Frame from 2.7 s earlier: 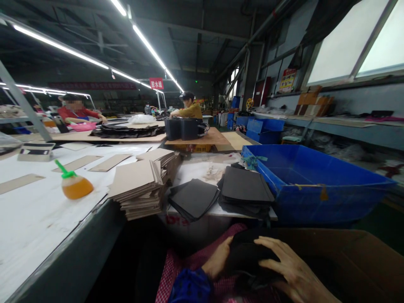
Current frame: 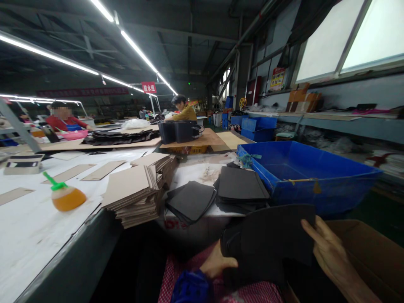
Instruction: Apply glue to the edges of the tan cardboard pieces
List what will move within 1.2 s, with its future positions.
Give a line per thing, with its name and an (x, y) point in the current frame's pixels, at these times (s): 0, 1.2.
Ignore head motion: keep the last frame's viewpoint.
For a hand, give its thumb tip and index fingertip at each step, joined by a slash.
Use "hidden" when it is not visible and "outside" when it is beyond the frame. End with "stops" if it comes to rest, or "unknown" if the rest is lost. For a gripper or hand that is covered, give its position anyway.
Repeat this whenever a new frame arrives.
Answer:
stack of black fabric panels: (266, 244) (255, 257)
left hand: (239, 265)/(235, 232) (238, 277)/(238, 242)
right hand: (296, 221)/(292, 215) (274, 251)/(270, 232)

